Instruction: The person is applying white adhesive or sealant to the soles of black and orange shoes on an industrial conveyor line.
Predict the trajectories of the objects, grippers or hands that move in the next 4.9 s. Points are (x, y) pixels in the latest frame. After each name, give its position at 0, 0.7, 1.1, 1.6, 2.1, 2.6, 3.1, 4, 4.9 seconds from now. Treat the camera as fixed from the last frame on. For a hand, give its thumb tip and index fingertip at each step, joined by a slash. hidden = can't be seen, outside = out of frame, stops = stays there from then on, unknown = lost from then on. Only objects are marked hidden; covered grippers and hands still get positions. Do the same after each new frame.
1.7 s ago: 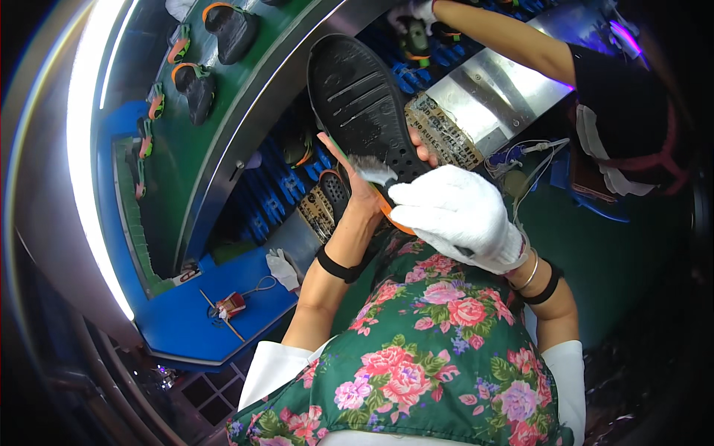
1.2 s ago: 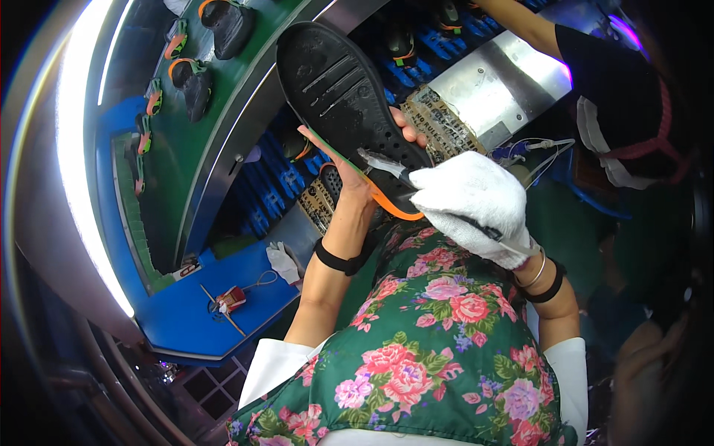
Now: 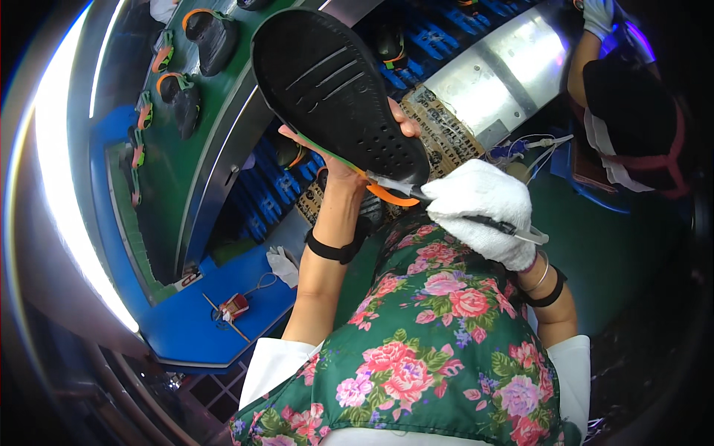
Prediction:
black sole with orange and green trim: (335, 103) (345, 95) (351, 90) (359, 91) (356, 96) (402, 111) (406, 132) (456, 141) (420, 142)
glue brush with hose: (411, 191) (419, 190) (424, 187) (414, 202) (429, 186) (433, 207) (419, 235) (432, 192) (455, 162)
left hand: (269, 138)/(384, 109) (271, 130)/(392, 100) (270, 130)/(399, 96) (277, 122)/(395, 82) (284, 120)/(375, 81) (328, 100)/(418, 82) (350, 91)/(433, 124) (445, 99)/(457, 134) (398, 148)/(428, 143)
right hand: (440, 221)/(436, 207) (447, 215)/(445, 203) (452, 215)/(449, 203) (444, 235)/(439, 227) (446, 212)/(445, 204) (449, 226)/(446, 217) (446, 249)/(443, 246) (459, 225)/(448, 220) (470, 189)/(467, 176)

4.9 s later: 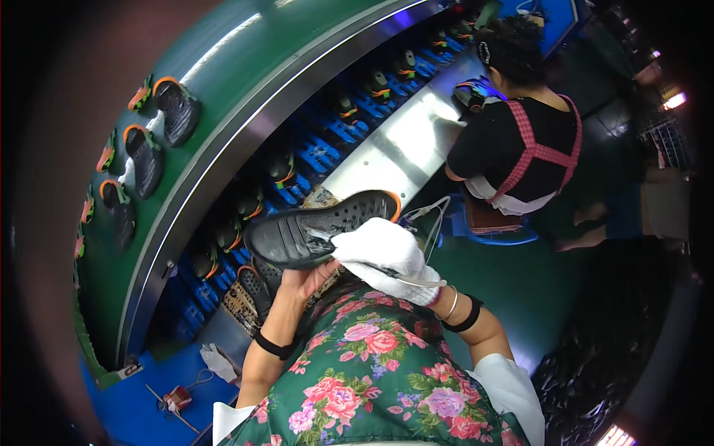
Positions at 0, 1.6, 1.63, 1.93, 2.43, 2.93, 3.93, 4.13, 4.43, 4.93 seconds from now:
black sole with orange and green trim: (318, 229) (298, 213) (297, 213) (283, 202) (272, 195) (264, 198) (304, 179) (333, 182) (339, 189) (334, 175)
glue brush with hose: (332, 240) (299, 198) (300, 201) (302, 207) (300, 240) (311, 263) (309, 277) (313, 255) (314, 269) (310, 271)
left hand: (299, 236)/(325, 228) (273, 225)/(322, 205) (271, 225)/(320, 204) (254, 216)/(313, 181) (246, 212)/(308, 176) (241, 211)/(298, 175) (256, 191)/(322, 178) (269, 191)/(319, 189) (286, 193)/(320, 192) (288, 180)/(320, 180)
right hand: (350, 260)/(342, 249) (330, 236)/(316, 222) (329, 237)/(314, 225) (329, 236)/(324, 225) (326, 271)/(313, 262) (336, 272)/(334, 266) (340, 299)/(323, 292) (340, 280)/(328, 271) (345, 288)/(330, 279) (337, 276)/(329, 271)

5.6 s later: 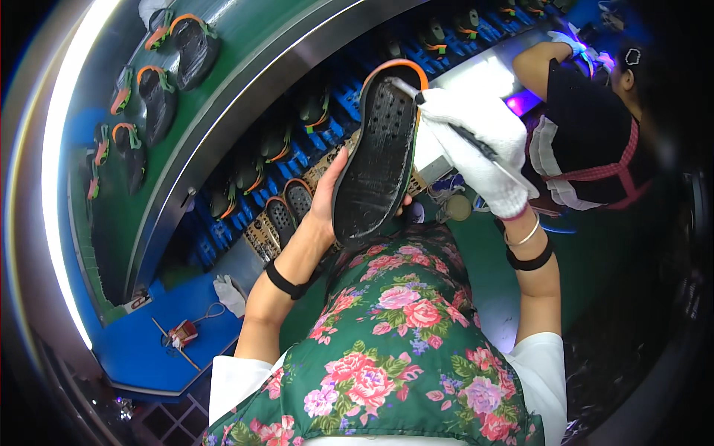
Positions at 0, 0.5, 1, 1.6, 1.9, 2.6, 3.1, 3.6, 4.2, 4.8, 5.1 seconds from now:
black sole with orange and green trim: (379, 154) (334, 129) (150, 67) (219, 26) (200, 40) stops
black sole with orange and green trim: (195, 52) (195, 52) (195, 52) (195, 52) (194, 65) (192, 101) (193, 132) (251, 122) (197, 93) (169, 101) (169, 101)
glue brush with hose: (417, 96) (353, 206) (412, 202) (393, 203) (392, 203) (373, 202) (338, 171) (286, 130) (373, 175) (377, 196) (372, 199)
left hand: (337, 145)/(393, 149) (307, 129)/(368, 126) (181, 123)/(277, 59) (206, 45)/(240, 12) (206, 71)/(250, 50) (155, 85)/(178, 68) (195, 156)/(196, 128) (285, 218)/(268, 155) (182, 142)/(203, 116) (166, 121)/(184, 116) (169, 148)/(183, 130)
right hand: (439, 131)/(432, 113) (380, 225)/(372, 215) (437, 207)/(435, 193) (411, 205)/(408, 193) (407, 206)/(405, 195) (392, 203)/(388, 190) (374, 190)/(376, 174) (329, 176)/(307, 164) (406, 186)/(401, 165) (402, 204)/(396, 185) (395, 203)/(390, 187)

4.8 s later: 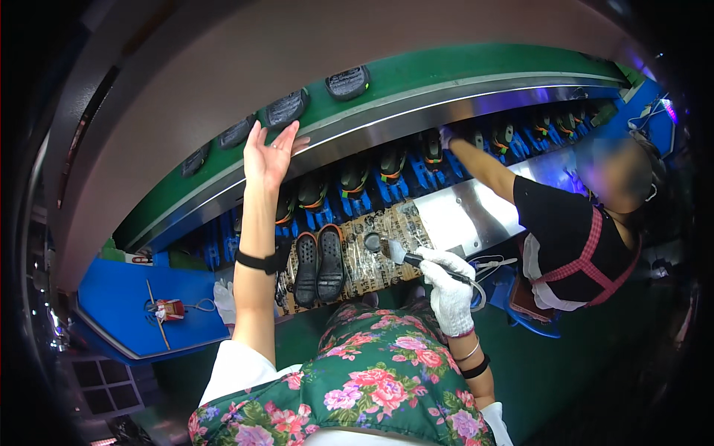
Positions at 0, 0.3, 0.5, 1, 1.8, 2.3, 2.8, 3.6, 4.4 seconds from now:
black sole with orange and green trim: (306, 269) (306, 269) (306, 269) (308, 266) (323, 235) (381, 195) (395, 67) (388, 60) (388, 60)
glue brush with hose: (408, 258) (404, 259) (412, 257) (412, 267) (425, 261) (451, 266) (458, 268) (457, 260) (439, 256)
left hand: (257, 123)/(266, 128) (251, 147)/(264, 139) (286, 199)/(291, 188) (302, 281)/(297, 285) (284, 260)/(323, 248) (320, 198)/(382, 199) (357, 76)/(400, 73) (345, 82)/(368, 82) (336, 280)/(309, 244)
right hand: (426, 269)/(426, 253) (420, 267)/(420, 253) (428, 265)/(427, 253) (429, 274)/(428, 262) (441, 264)/(439, 251) (466, 274)/(467, 262) (471, 276)/(472, 266) (470, 268)/(471, 259) (451, 265)/(451, 257)

